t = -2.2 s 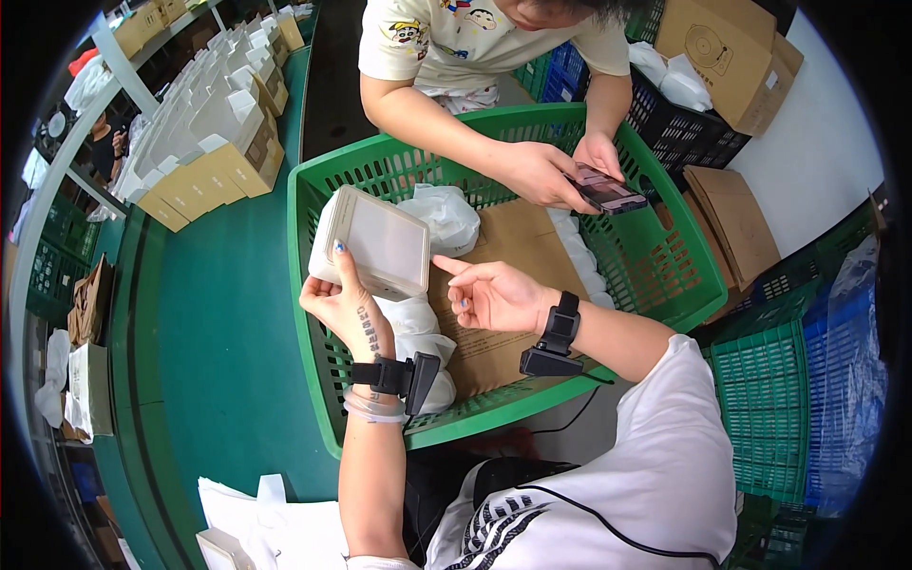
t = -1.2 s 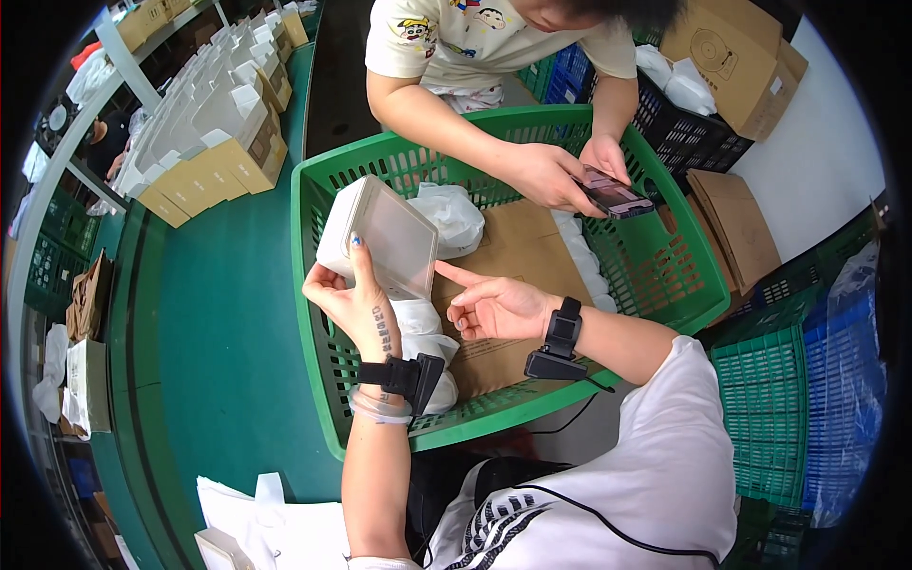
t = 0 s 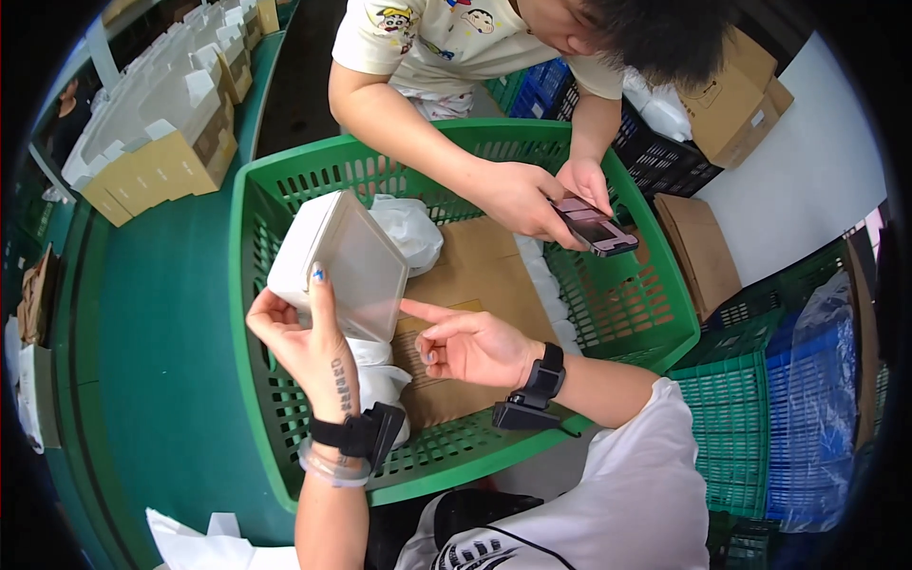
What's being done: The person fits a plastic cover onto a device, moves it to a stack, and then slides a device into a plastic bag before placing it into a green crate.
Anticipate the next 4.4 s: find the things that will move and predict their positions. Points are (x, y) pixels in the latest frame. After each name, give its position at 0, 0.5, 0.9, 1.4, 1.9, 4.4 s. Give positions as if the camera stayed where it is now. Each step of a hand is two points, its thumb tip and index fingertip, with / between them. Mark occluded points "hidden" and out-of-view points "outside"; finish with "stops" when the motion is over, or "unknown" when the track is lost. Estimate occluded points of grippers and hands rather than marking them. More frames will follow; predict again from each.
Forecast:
left hand: (315, 273)/(282, 280) (332, 270)/(286, 273) (333, 270)/(283, 269) (347, 265)/(290, 251) unknown
right hand: (432, 330)/(397, 304) (441, 321)/(403, 306) stops

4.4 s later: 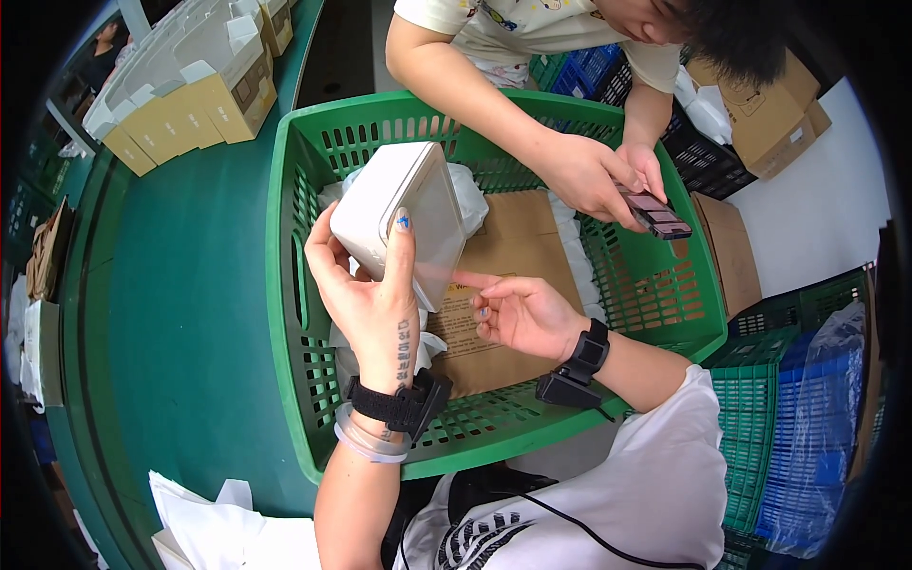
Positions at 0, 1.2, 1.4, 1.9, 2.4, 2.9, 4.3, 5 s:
beige device with white panel: (400, 221) (400, 217) (403, 214) (403, 215) (382, 188) (555, 286) (379, 428) (285, 467)
translucent white plastic bag: hidden hidden hidden hidden (230, 537) (230, 537) (256, 548) (254, 532)
left hand: (394, 220)/(340, 204) (344, 227)/(329, 242) (341, 222)/(330, 239) (357, 219)/(337, 234) (331, 191)/(320, 224) (489, 476)/(430, 372) (320, 547)/(277, 552) (283, 536)/(270, 540)
right hand: (490, 289)/(453, 276) (487, 281)/(478, 226) (482, 297)/(474, 227) (492, 279)/(519, 203) (524, 214)/(486, 207) (568, 219)/(479, 223) (456, 396)/(378, 429) (309, 430)/(293, 470)

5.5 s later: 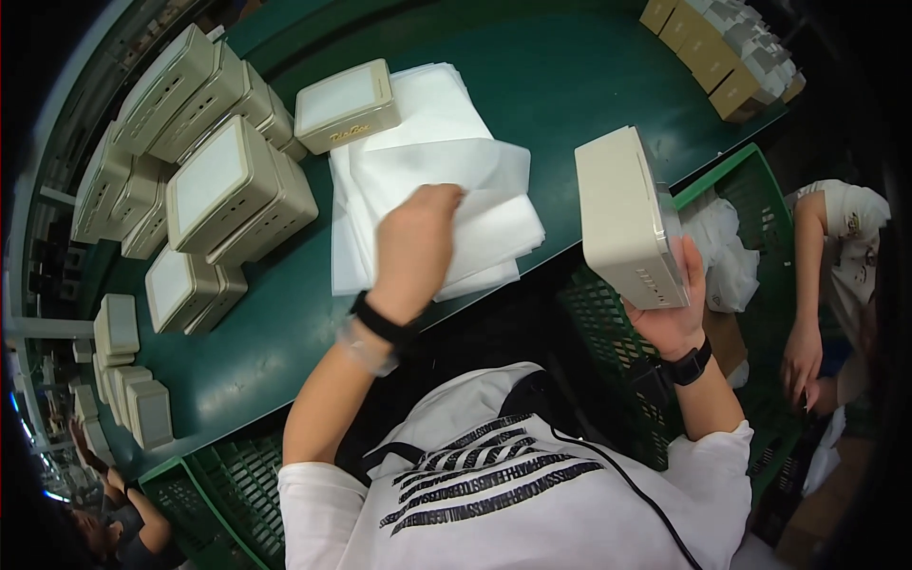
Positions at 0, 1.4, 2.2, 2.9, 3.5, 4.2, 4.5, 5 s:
beige device with white panel: (631, 218) (561, 199) (560, 197) (511, 226) (608, 230) (587, 240) (526, 179) (545, 202)
translucent white plastic bag: (439, 182) (424, 180) (416, 176) (390, 156) (428, 173) (431, 172) (418, 170) (420, 175)
left hand: (451, 206)/(456, 194) (446, 227)/(438, 221) (443, 245)/(446, 193) (418, 274)/(410, 177) (486, 255)/(471, 236) (443, 233)/(432, 234) (445, 236)/(434, 234) (450, 245)/(435, 243)
right hand: (689, 236)/(643, 224) (612, 244)/(554, 208) (616, 238)/(579, 206) (637, 242)/(583, 178) (677, 262)/(628, 226) (646, 267)/(592, 232) (591, 217)/(543, 182) (609, 239)/(558, 200)

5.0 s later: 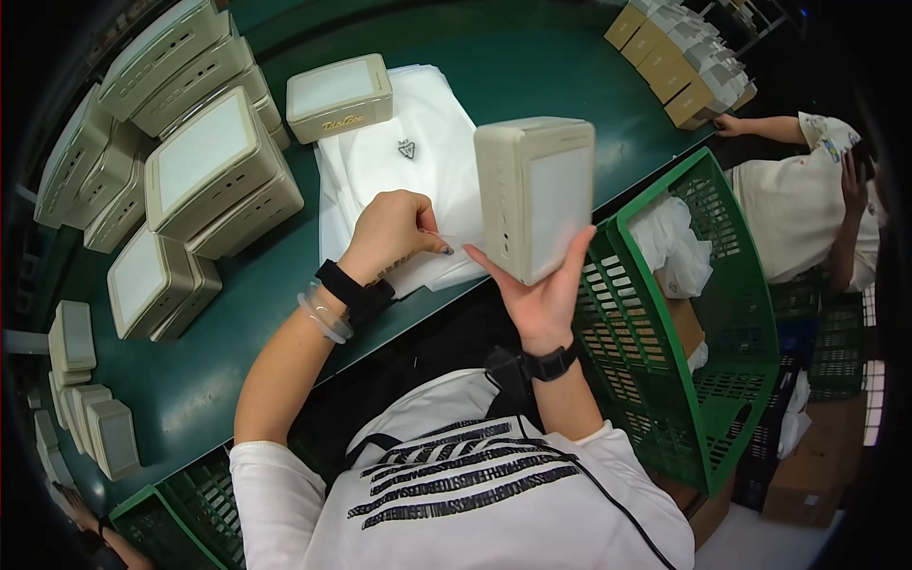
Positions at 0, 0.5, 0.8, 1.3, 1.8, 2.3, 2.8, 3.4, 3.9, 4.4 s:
beige device with white panel: (536, 198) (507, 190) (487, 241) (488, 205) (483, 174) (454, 139) (389, 266) (543, 404) (664, 302) hidden
translucent white plastic bag: (413, 171) (415, 178) (422, 166) (425, 157) (453, 162) (451, 132) (440, 270) (558, 402) (665, 298) hidden
left hand: (440, 241)/(424, 239) (426, 201)/(418, 204) (417, 181)/(415, 185) (421, 177)/(419, 173) (459, 195)/(459, 189) (544, 275)/(540, 268) (327, 323)/(270, 213) (510, 407)/(535, 329) (482, 324)/(486, 293) (354, 178)/(324, 121)
right hand: (597, 229)/(544, 196) (571, 219)/(531, 192) (508, 279)/(536, 242) (511, 213)/(521, 190) (503, 190)/(497, 179) (481, 236)/(481, 213) (507, 251)/(503, 214) (578, 454)/(578, 335) (665, 306)/(675, 282) (699, 241)/(710, 229)

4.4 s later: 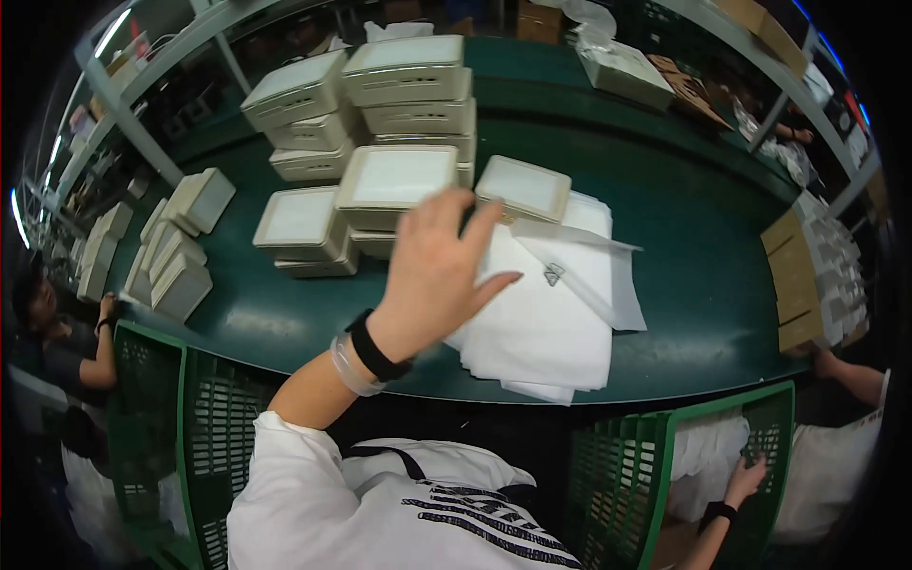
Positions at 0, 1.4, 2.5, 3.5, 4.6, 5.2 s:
beige device with white panel: (399, 182) (528, 470) (618, 369) (569, 363) (552, 338) (420, 430)
translucent white plastic bag: (577, 271) (589, 280) (541, 306) (552, 299) (561, 355) (466, 428)
left hand: (495, 273)/(496, 220) (600, 241)/(616, 218) (524, 359)/(518, 350) (534, 305)/(541, 296) (485, 380)/(505, 310) (386, 411)/(420, 356)
right hand: (741, 461)/(757, 453) (545, 499)/(548, 469) (632, 413)/(607, 370) (570, 386)/(614, 364) (570, 390)/(574, 374) (554, 485)/(575, 400)

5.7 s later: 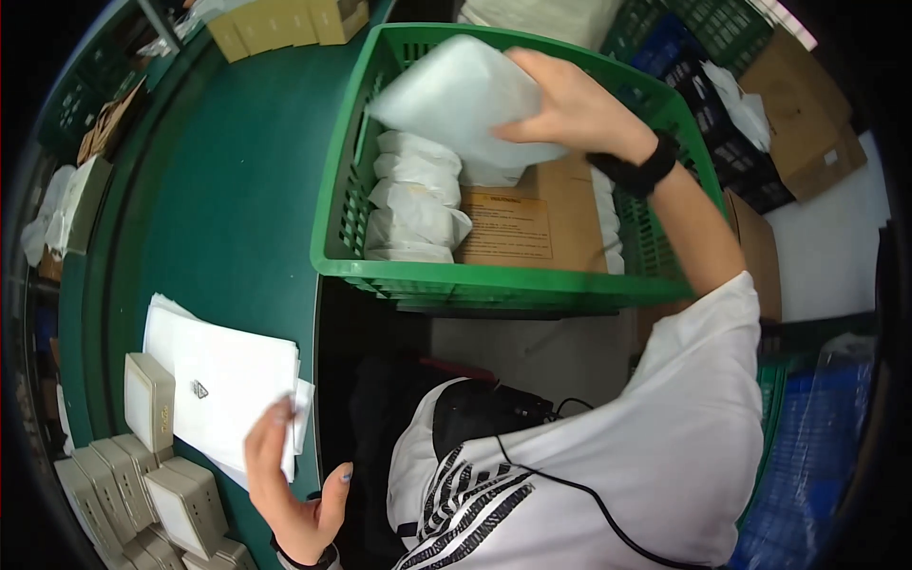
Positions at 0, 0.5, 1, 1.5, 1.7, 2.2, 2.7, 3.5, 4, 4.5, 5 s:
beige device with white panel: (467, 103) (488, 139) hidden hidden hidden hidden hidden hidden hidden hidden hidden
translucent white plastic bag: (463, 103) (484, 139) hidden hidden hidden hidden hidden hidden hidden hidden hidden
beige device with white panel: (86, 506) (86, 506) (84, 491) (149, 454) (406, 289) (402, 275) (320, 356) (285, 364) (264, 365) (237, 331) (267, 490)
translucent white plastic bag: (221, 392) (221, 392) (221, 392) (221, 392) (221, 392) (230, 370) (238, 374) (229, 390) (221, 391) (239, 350) (287, 434)
left hand: (343, 459)/(272, 413) (237, 540)/(210, 535) (101, 533)/(105, 518) outside/(154, 553) (228, 477)/(205, 462) (286, 420)/(281, 424) (267, 409)/(267, 408) (221, 440)/(215, 429) (251, 444)/(243, 431) (368, 473)/(364, 461) (286, 532)/(239, 496)
right hand: (503, 146)/(497, 94) (511, 173)/(503, 141) (63, 457)/(62, 419) (198, 388)/(177, 358) (478, 297)/(407, 293) (450, 287)/(386, 310) (357, 375)/(339, 339) (288, 367)/(282, 338) (275, 380)/(271, 354) (287, 370)/(279, 359) (306, 385)/(275, 351)

